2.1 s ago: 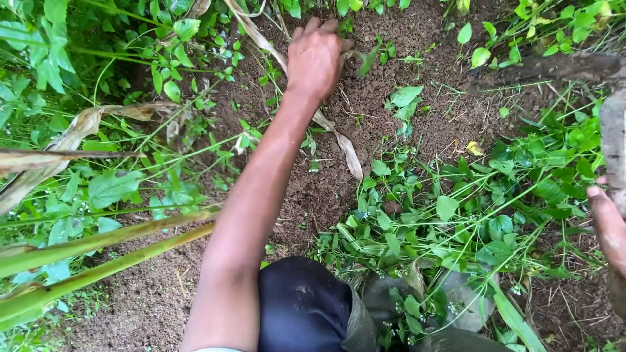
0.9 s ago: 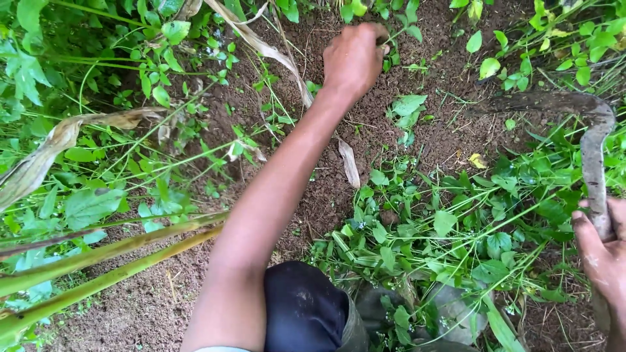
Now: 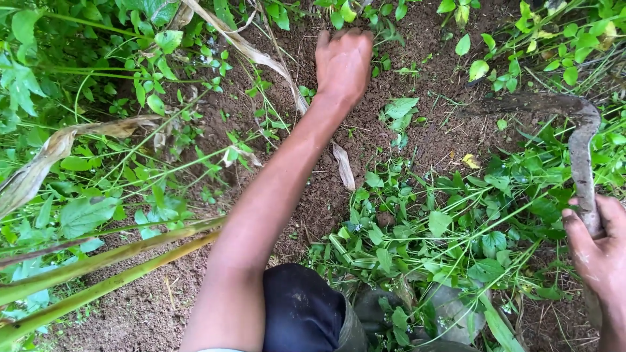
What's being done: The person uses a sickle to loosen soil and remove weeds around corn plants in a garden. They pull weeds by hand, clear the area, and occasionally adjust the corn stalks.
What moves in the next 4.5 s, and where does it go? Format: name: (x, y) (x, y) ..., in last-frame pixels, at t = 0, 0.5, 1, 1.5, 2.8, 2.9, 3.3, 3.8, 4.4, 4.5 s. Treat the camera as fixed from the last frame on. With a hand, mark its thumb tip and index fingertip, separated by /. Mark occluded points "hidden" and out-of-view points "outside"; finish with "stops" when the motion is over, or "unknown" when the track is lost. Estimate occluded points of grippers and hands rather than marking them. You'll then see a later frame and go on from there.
sickle with wooden handle: (580, 152) (569, 150) (564, 154) (577, 155) (494, 108) (470, 93) (402, 67) (404, 63) (404, 73) (405, 81)
small weed sprig: (386, 34) (404, 45) (414, 47) (422, 60) hidden hidden hidden hidden hidden hidden
long-stemmed weed: hidden hidden hidden hidden (212, 32) (210, 31) (230, 47) (232, 58) (214, 81) (202, 89)
left hand: (339, 59)/(362, 57) (375, 52)/(386, 50) (371, 64)/(395, 57) (383, 75)/(409, 67) (280, 30)/(284, 20) (283, 38)/(285, 30) (287, 52)/(305, 40) (298, 60)/(308, 58) (290, 86)/(285, 97) (278, 92)/(273, 101)
right hand: (566, 215)/(570, 205) (560, 215)/(562, 208) (559, 216)/(562, 207) (565, 214)/(568, 211) (486, 174)/(492, 165) (459, 153)/(465, 149) (402, 125)/(405, 124) (409, 124)/(410, 126) (396, 135)/(401, 135) (395, 138)/(402, 137)

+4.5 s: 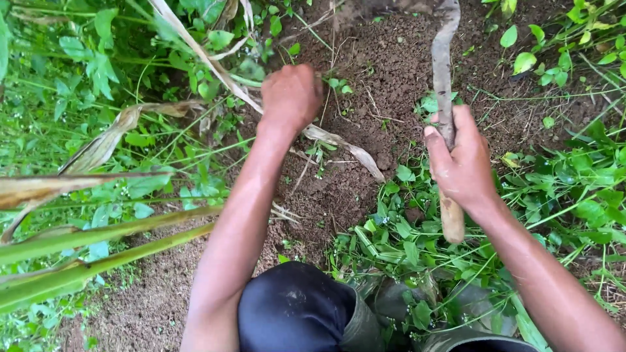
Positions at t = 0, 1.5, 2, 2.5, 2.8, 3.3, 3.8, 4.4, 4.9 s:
sickle with wooden handle: (442, 73) (389, 151) (419, 87) (501, 94) outside outside (606, 174) (590, 174) (588, 173)
long twisted dry corn leaf: (256, 106) (256, 106) (256, 106) (256, 106) (256, 106) (256, 106) (256, 106) (279, 31) (392, 94)
long-stemmed weed: (245, 80) (235, 121) (233, 121) (293, 122) (388, 120) (422, 170) (488, 157) hidden hidden
left hand: (313, 85)/(308, 94) (291, 141)/(291, 143) (293, 140)/(296, 140) (386, 126)/(392, 126) (520, 93)/(515, 107) (599, 160)/(554, 126) (519, 99)/(522, 81) outside (380, 100)/(387, 114)
right hand: (428, 131)/(435, 131) (411, 196)/(402, 190) (406, 135)/(400, 123) (481, 136)/(486, 141) (617, 144)/outside outside (580, 226)/(574, 226) (571, 225)/(566, 216) (570, 226)/(564, 217)

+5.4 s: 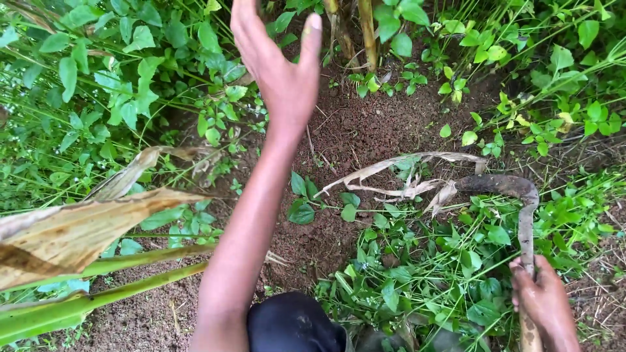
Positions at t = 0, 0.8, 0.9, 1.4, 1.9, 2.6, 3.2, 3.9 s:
sickle with wooden handle: (526, 230) (522, 229) (522, 227) (556, 219) (583, 210) (573, 213) (523, 132) (442, 105)
crumpled dry corn leaf: (294, 125) (338, 169) (352, 179) (354, 191) (411, 247) stops
pale yellowish corn leaf: hidden (399, 83) (399, 83) (399, 83) (399, 83) (399, 83) (372, 80) (380, 82)
left hand: (313, 17)/outside (396, 173)/(405, 169) (397, 195)/(410, 181) (409, 215)/(415, 209) (428, 192)/(433, 154) (427, 178)/(433, 180) (361, 100)/(373, 104) (364, 105)/(374, 112)
right hand: (520, 273)/(514, 263) (517, 272)/(512, 263) (516, 270)/(512, 263) (536, 260)/(534, 253) (556, 254)/(554, 253) (548, 257)/(548, 250) (508, 174)/(512, 170) (451, 139)/(454, 141)

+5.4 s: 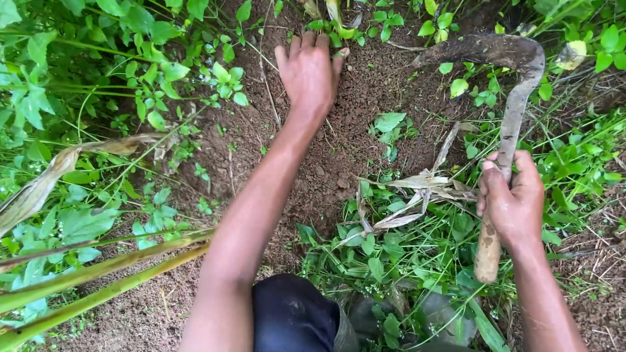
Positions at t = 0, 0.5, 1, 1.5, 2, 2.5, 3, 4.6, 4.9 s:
sickle with wooden handle: (513, 117) (478, 103) (446, 98) (474, 92) (546, 94) (573, 115) (565, 115) hidden (509, 69)
broad-leaved weed: hidden (387, 28) (356, 38) (357, 61) (486, 192) hidden hidden hidden hidden
small leafy seedling: (386, 22) (386, 22) (386, 22) (386, 22) (386, 22) (390, 21) (411, 43) hidden hidden
left hand: (340, 59)/(325, 45) (317, 52)/(328, 39) (313, 65)/(328, 44) (353, 113)/(362, 104) (399, 96)/(403, 73) (363, 37)/(385, 22) (378, 66)/(414, 47) (409, 230)/(413, 201) (326, 111)/(335, 94)
right hand: (491, 165)/(491, 163) (464, 148)/(464, 148) (417, 144)/(418, 143) (448, 139)/(447, 134) (514, 146)/(515, 147) (542, 161)/(545, 161) (535, 164)/(539, 163) unknown

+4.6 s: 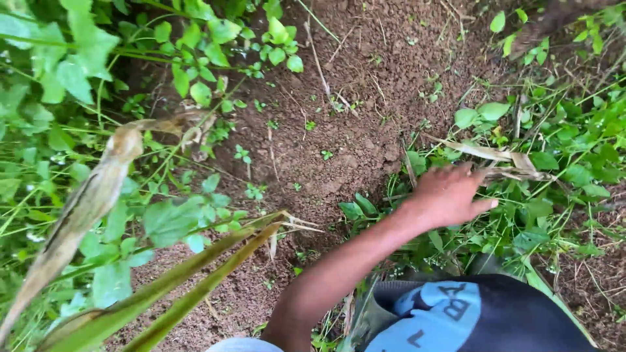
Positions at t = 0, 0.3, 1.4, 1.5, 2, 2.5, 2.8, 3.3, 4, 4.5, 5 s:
sickle with wooden handle: hidden (581, 24) (479, 13) outside (468, 20) outside outside (409, 24) (398, 16) (389, 11) outside
bunch of tall leafy weeds: hidden hidden hidden hidden (198, 50) (198, 50) (198, 50) (198, 50) (198, 50) (189, 81) (189, 91)
left hand: (494, 201)/(483, 171) (404, 78)/(418, 57) (328, 99)/(332, 100) (331, 103)/(333, 98) (358, 135)/(345, 134) (291, 20)/outside (283, 31)/(285, 29) (299, 69)/(303, 71) (272, 61)/(266, 42) (236, 77)/(235, 44) (243, 75)/(241, 67)

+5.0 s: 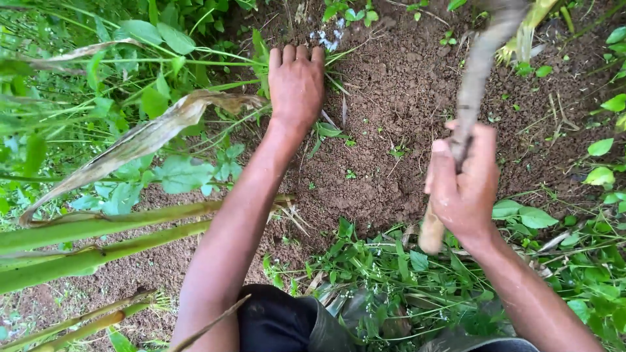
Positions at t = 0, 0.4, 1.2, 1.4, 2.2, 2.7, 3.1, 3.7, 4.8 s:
sickle with wooden handle: (471, 88) (441, 98) (445, 99) (442, 91) (444, 106) (495, 107) (493, 109) (421, 139) outside
bunch of tall leafy weeds: (252, 66) (251, 86) (251, 131) (252, 133) (254, 140) (257, 147) (252, 153) (254, 169) (406, 90)
left hand: (309, 71)/(312, 62) (324, 79)/(311, 71) (323, 90)/(312, 94) (321, 96)/(317, 83) (332, 105)/(320, 106) (332, 106)/(318, 102) (327, 117)/(323, 117) (339, 145)/(339, 135) (584, 141)/(582, 59)
right hand: (440, 146)/(446, 137) (425, 151)/(428, 147) (408, 156)/(414, 151) (427, 147)/(427, 148) (435, 166)/(435, 164) (457, 167)/(459, 167) (468, 163)/(458, 155) (426, 191)/(428, 189) outside

